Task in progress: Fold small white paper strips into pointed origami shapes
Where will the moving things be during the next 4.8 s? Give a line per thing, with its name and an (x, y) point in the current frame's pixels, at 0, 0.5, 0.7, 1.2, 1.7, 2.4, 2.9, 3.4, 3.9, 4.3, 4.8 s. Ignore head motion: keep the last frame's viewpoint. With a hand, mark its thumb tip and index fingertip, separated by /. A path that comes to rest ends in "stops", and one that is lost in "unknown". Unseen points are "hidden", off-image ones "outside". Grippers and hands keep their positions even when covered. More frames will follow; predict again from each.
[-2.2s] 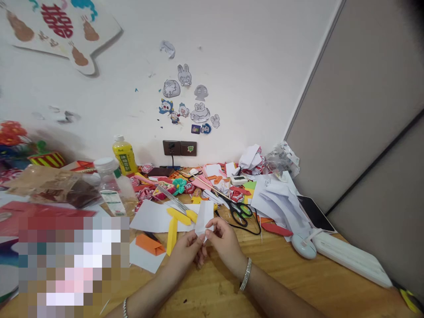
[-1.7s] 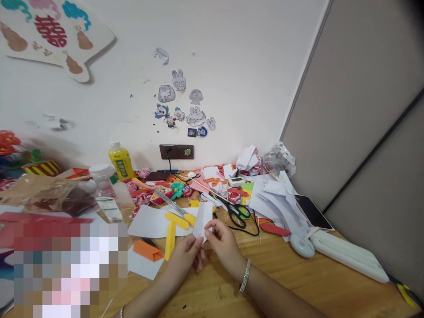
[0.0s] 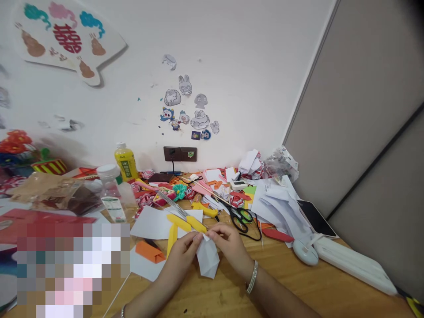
folded white origami strip: (207, 257) (208, 262) (208, 264) (208, 265) (207, 262) (204, 223) (204, 225) (203, 226) stops
left hand: (205, 233)/(204, 245) (205, 236)/(205, 241) (205, 236)/(206, 241) (205, 236)/(206, 243) (203, 235)/(203, 244) (198, 229)/(198, 235) (203, 232)/(198, 242) (208, 235)/(202, 243) (205, 233)/(202, 244) (208, 235)/(205, 242) (210, 240)/(207, 243)
right hand: (209, 234)/(205, 237) (204, 240)/(206, 240) (204, 240)/(208, 243) (204, 242)/(211, 244) (207, 241)/(208, 245) (205, 246)/(201, 246) (206, 239)/(206, 241) (208, 239)/(207, 242) (207, 239)/(206, 242) (206, 241)/(206, 239) (208, 239)/(207, 238)

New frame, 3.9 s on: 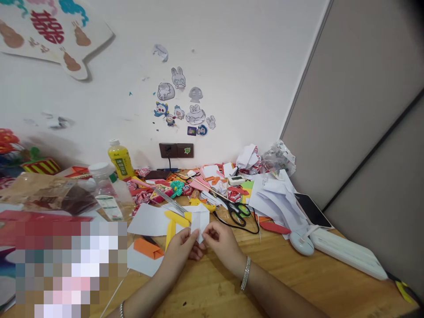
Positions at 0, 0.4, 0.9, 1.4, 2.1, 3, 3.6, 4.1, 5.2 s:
folded white origami strip: (199, 222) (198, 223) (199, 224) (200, 223) (205, 228) (204, 232) (206, 238) (206, 239) (209, 242)
left hand: (202, 228)/(199, 239) (205, 231)/(203, 237) (208, 236)/(205, 238) (207, 236)/(203, 238) (198, 224)/(200, 223) (198, 224)/(198, 231) (204, 230)/(201, 235) (204, 232)/(203, 239) (207, 242)/(205, 246)
right hand: (204, 234)/(204, 237) (204, 236)/(203, 234) (205, 235)/(204, 233) (206, 232)/(207, 218) (215, 221)/(211, 220) (214, 225)/(209, 225) (209, 231)/(207, 231) (209, 232)/(207, 233) (215, 228)/(208, 225)

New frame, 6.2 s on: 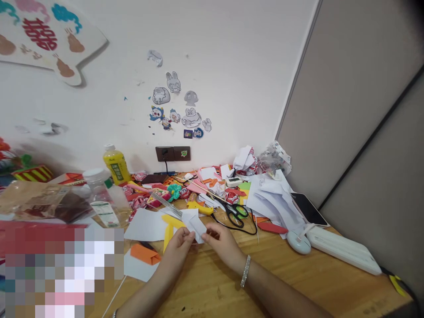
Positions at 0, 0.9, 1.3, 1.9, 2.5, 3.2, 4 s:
folded white origami strip: (197, 227) (201, 231) (201, 230) (200, 235) (202, 237) (203, 243) (203, 241)
left hand: (200, 230)/(195, 238) (197, 228)/(197, 229) (195, 228)/(196, 224) (195, 227)/(193, 231) (200, 234)/(200, 236) (204, 237)/(202, 244) (203, 236)/(201, 241)
right hand: (202, 236)/(200, 232) (208, 231)/(205, 229) (209, 227)/(203, 223) (209, 233)/(202, 229) (207, 232)/(205, 236) (204, 240)/(204, 245) (205, 240)/(202, 242)

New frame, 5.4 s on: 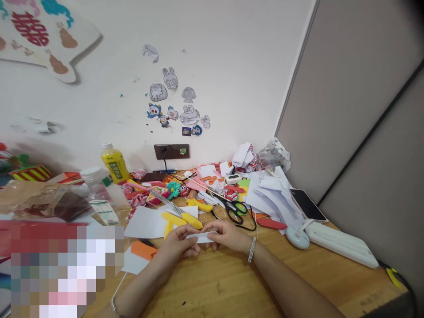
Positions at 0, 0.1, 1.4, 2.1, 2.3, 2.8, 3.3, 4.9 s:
folded white origami strip: (202, 238) (202, 237) (196, 240) (189, 237) (186, 234) (207, 200) stops
yellow folded paper strip: (191, 221) (191, 221) (191, 221) (191, 221) (191, 221) (191, 221) (188, 222) (201, 250)
left hand: (202, 236)/(198, 235) (201, 236)/(198, 235) (190, 224)/(192, 231) (183, 221)/(188, 232) (180, 221)/(182, 229) (182, 219)/(189, 230) (199, 232)/(201, 245) (205, 235)/(209, 260)
right hand: (207, 237)/(201, 234) (207, 236)/(201, 234) (197, 241)/(201, 252) (191, 245)/(203, 258) (194, 240)/(202, 256) (212, 206)/(214, 214) (194, 227)/(196, 223) (211, 260)/(202, 247)

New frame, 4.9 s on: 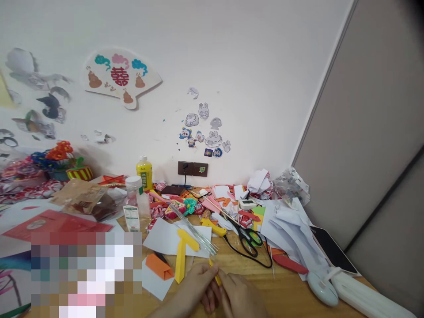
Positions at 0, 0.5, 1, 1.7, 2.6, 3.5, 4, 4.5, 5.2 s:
yellow folded paper strip: (217, 276) (224, 293) (225, 285) (192, 243) hidden hidden hidden hidden hidden
pointed yellow paper strip: (180, 261) (180, 261) (180, 261) hidden (190, 256) (185, 265) stops
long white paper sheet: (172, 239) (172, 239) (172, 239) (172, 239) (167, 224) (158, 194) (136, 261) (144, 274) (128, 278)
stack of small white paper slips: hidden hidden hidden hidden hidden (174, 235) (174, 234) (181, 218) (214, 302)
left hand: (222, 260)/(223, 291) (229, 279)/(225, 302) (226, 267)/(225, 294) (197, 234)/(195, 248) (152, 217)/(156, 214) (137, 177)/(141, 170) (138, 212)/(150, 213) (166, 222)/(167, 215) (136, 220)/(150, 223)
right hand: (223, 291)/(215, 273) (210, 247)/(207, 256) (206, 250)/(207, 263) (220, 231)/(219, 237) (187, 262)/(186, 246) (179, 263)/(179, 251) (180, 245)/(179, 245) (194, 219)/(190, 225) (217, 298)/(210, 290)

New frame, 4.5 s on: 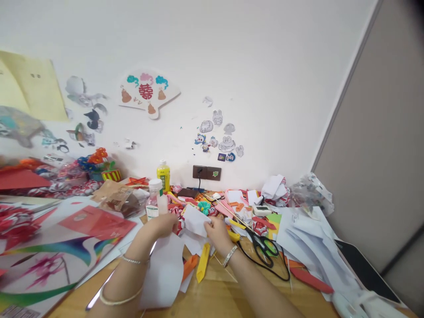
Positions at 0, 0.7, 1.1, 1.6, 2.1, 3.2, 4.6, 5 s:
long white paper sheet: (163, 269) (149, 271) (153, 266) (153, 266) (153, 264) (190, 240) stops
stack of small white paper slips: (196, 220) (228, 306) (229, 303) (229, 303) (229, 303) (239, 302) outside (239, 285)
small white paper slips: (193, 241) (193, 241) (189, 239) (191, 231) (204, 218) (250, 264) (244, 308) (241, 277)
left hand: (183, 223)/(183, 216) (157, 219)/(168, 222) (165, 219)/(174, 221) (165, 219)/(174, 222) (166, 218)/(174, 222) outside/(255, 317) outside/(238, 298) (234, 291)/(231, 258)
right hand: (208, 221)/(204, 227) (231, 303)/(224, 294) (195, 252)/(198, 246) (201, 239)/(197, 241) (213, 215)/(207, 212) (260, 270)/(252, 259) unknown

